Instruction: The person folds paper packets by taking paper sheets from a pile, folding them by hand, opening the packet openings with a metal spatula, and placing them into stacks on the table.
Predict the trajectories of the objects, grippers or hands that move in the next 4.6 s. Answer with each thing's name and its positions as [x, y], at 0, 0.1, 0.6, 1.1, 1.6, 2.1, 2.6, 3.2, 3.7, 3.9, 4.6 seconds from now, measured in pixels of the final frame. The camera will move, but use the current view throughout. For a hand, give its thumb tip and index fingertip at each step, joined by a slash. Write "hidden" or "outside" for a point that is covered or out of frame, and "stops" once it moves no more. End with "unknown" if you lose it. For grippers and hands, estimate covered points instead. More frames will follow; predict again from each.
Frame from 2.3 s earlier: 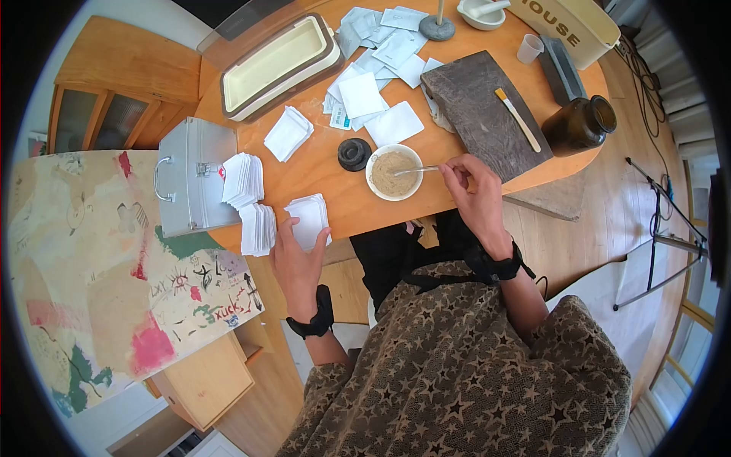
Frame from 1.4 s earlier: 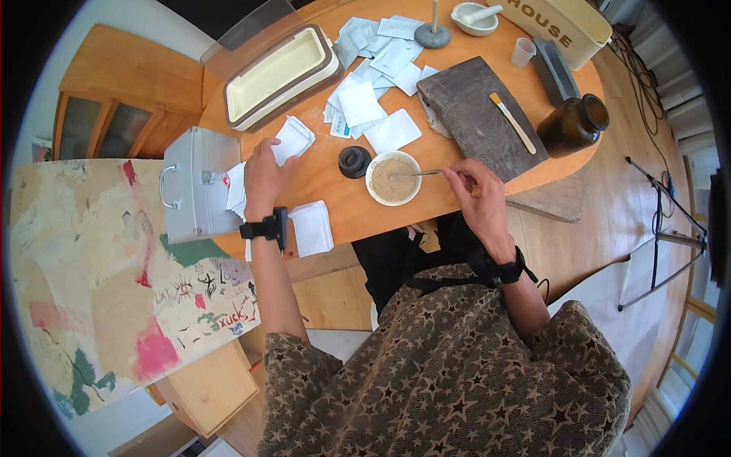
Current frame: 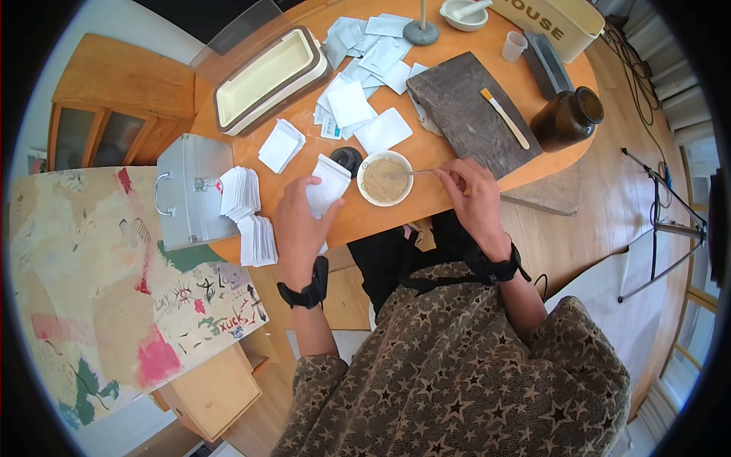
metal spatula: [417, 173] [417, 173] [419, 170] [412, 174] [409, 178] [405, 186] [408, 177] [408, 175] [414, 172] stops
white paper packet: [327, 186] [333, 191] [341, 203] [357, 202] [360, 201] [363, 198] [353, 199] [293, 236] [303, 232] stops
left hand: [338, 203]/[315, 182] [344, 209]/[319, 187] [353, 223]/[328, 199] [364, 220]/[340, 194] [366, 220]/[341, 192] [370, 217]/[343, 188] [365, 218]/[334, 193] [309, 242]/[277, 235] [320, 240]/[288, 234] [319, 241]/[291, 233] [322, 240]/[295, 231]
right hand: [439, 174]/[443, 175] [438, 174]/[442, 174] [440, 172]/[446, 172] [439, 174]/[445, 175] [437, 177]/[445, 179] [427, 188]/[431, 184] [436, 179]/[440, 177] [436, 174]/[443, 175] [440, 172]/[446, 174] [439, 172]/[446, 175] [433, 171]/[441, 173]

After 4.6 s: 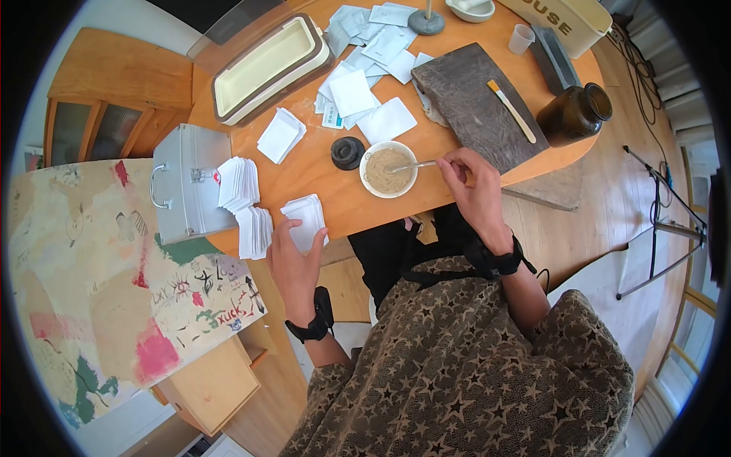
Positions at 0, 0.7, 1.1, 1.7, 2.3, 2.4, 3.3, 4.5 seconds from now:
metal spatula: [420, 166] [420, 166] [426, 166] [426, 163] [427, 159] [423, 160] [414, 174] [400, 150]
white paper packet: [281, 135] [281, 135] [284, 131] [282, 133] [333, 169] [346, 177] [371, 179] [297, 225]
left hand: [323, 232]/[295, 223] [291, 178]/[272, 165] [286, 149]/[270, 138] [284, 149]/[267, 138] [339, 191]/[315, 168] [350, 198]/[327, 174] [383, 206]/[348, 179] [311, 229]/[283, 230]

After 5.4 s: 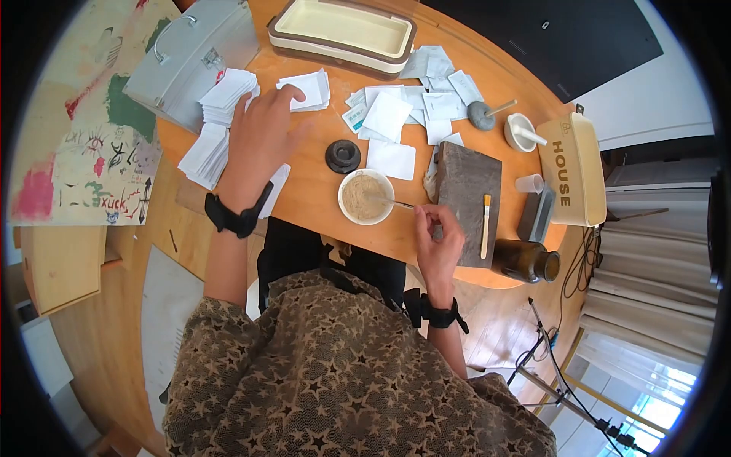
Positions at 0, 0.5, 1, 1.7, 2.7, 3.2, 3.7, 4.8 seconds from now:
white paper packet: [305, 91] [307, 91] [310, 91] [311, 90] [310, 90] [316, 91] [323, 127] [357, 186]
left hand: [303, 119]/[294, 99] [298, 102]/[297, 81] [302, 108]/[302, 87] [303, 111]/[302, 83] [307, 108]/[301, 77] [318, 108]/[301, 80] [322, 152]/[309, 117] [348, 213]/[349, 170]
right hand: [419, 210]/[424, 214] [422, 211]/[425, 212] [422, 213]/[427, 215] [423, 213]/[426, 217] [423, 213]/[428, 216] [424, 212]/[427, 216] [427, 212]/[430, 217] [445, 212]/[446, 218]

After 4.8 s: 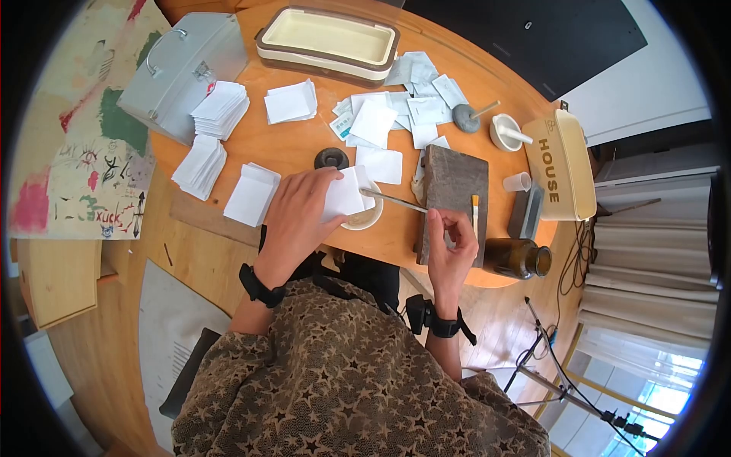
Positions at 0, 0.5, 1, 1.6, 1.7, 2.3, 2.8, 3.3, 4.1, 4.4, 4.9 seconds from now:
white paper packet: [346, 192] [351, 194] [278, 184] [257, 191] stops
left hand: [338, 218]/[337, 176] [346, 220]/[345, 177] [288, 205]/[264, 174] [263, 209]/[241, 197] [263, 213]/[242, 198] [264, 225]/[247, 201] [264, 225]/[246, 199] [263, 214]/[243, 190] [271, 208]/[252, 186] [273, 206]/[255, 182] [275, 142]/[268, 120]
right hand: [432, 212]/[433, 218] [419, 219]/[423, 218] [432, 214]/[435, 216] [425, 215]/[428, 216] [426, 216]/[429, 217] [417, 215]/[420, 216] [416, 214]/[420, 219] [411, 214]/[416, 218] [413, 213]/[417, 217] stops

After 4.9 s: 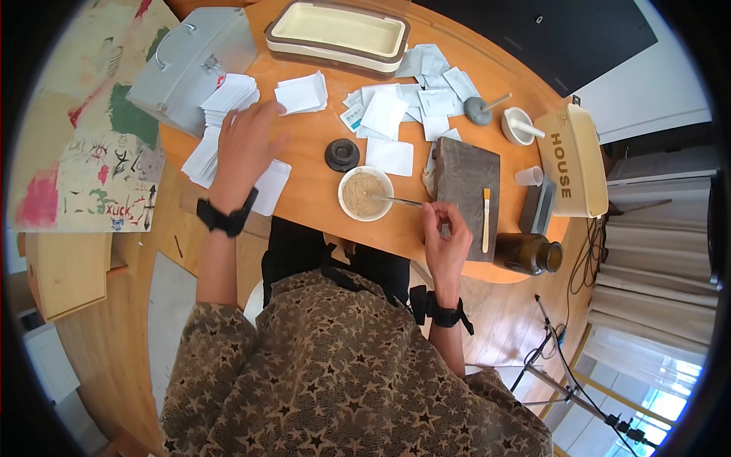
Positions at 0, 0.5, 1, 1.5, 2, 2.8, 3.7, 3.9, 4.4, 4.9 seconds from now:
metal spatula: [403, 201] [409, 204] [410, 205] [410, 205] [410, 206] [419, 194] stops
white paper packet: [300, 94] [307, 92] [306, 93] [307, 93] [310, 88] [355, 171] [367, 187] stops
left hand: [284, 133]/[278, 111] [296, 110]/[291, 92] [295, 114]/[292, 95] [295, 115]/[294, 94] [298, 107]/[295, 89] [338, 197]/[338, 166] [350, 211]/[353, 176] [350, 210]/[354, 176] [352, 208]/[357, 171] [354, 209]/[359, 167]

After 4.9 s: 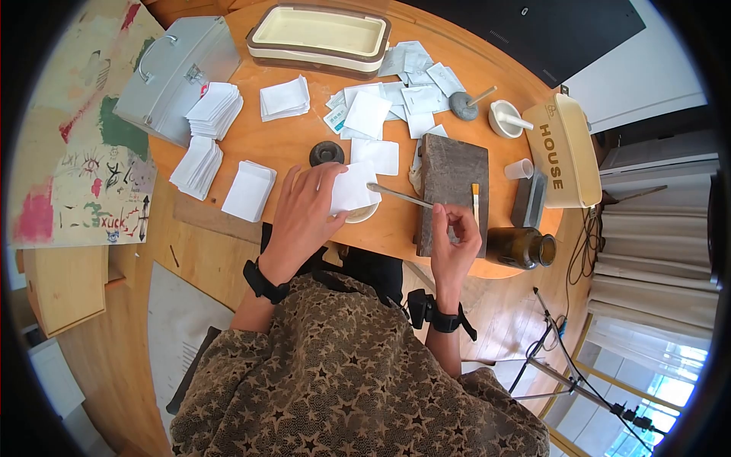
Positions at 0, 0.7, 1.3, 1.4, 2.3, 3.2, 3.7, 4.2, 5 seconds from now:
metal spatula: [403, 197] [400, 201] [407, 191] [407, 192] [391, 200] [384, 203] [386, 202] [390, 203] [397, 207]
white paper packet: [354, 187] [362, 185] [329, 178] [303, 176] [251, 190] [251, 189] [251, 187] [253, 193] [253, 193]
left hand: [340, 211]/[341, 169] [348, 209]/[351, 165] [327, 207]/[317, 164] [306, 203]/[292, 163] [258, 216]/[238, 196] [261, 208]/[240, 188] [261, 205]/[239, 182] [264, 154]/[252, 129] [277, 114]/[277, 93]
right hand: [439, 206]/[438, 213] [424, 211]/[427, 210] [441, 207]/[443, 210] [441, 207]/[443, 210] [421, 208]/[424, 212] [410, 207]/[413, 211] [412, 205]/[415, 211] [415, 208]/[419, 213] [425, 212]/[428, 219]

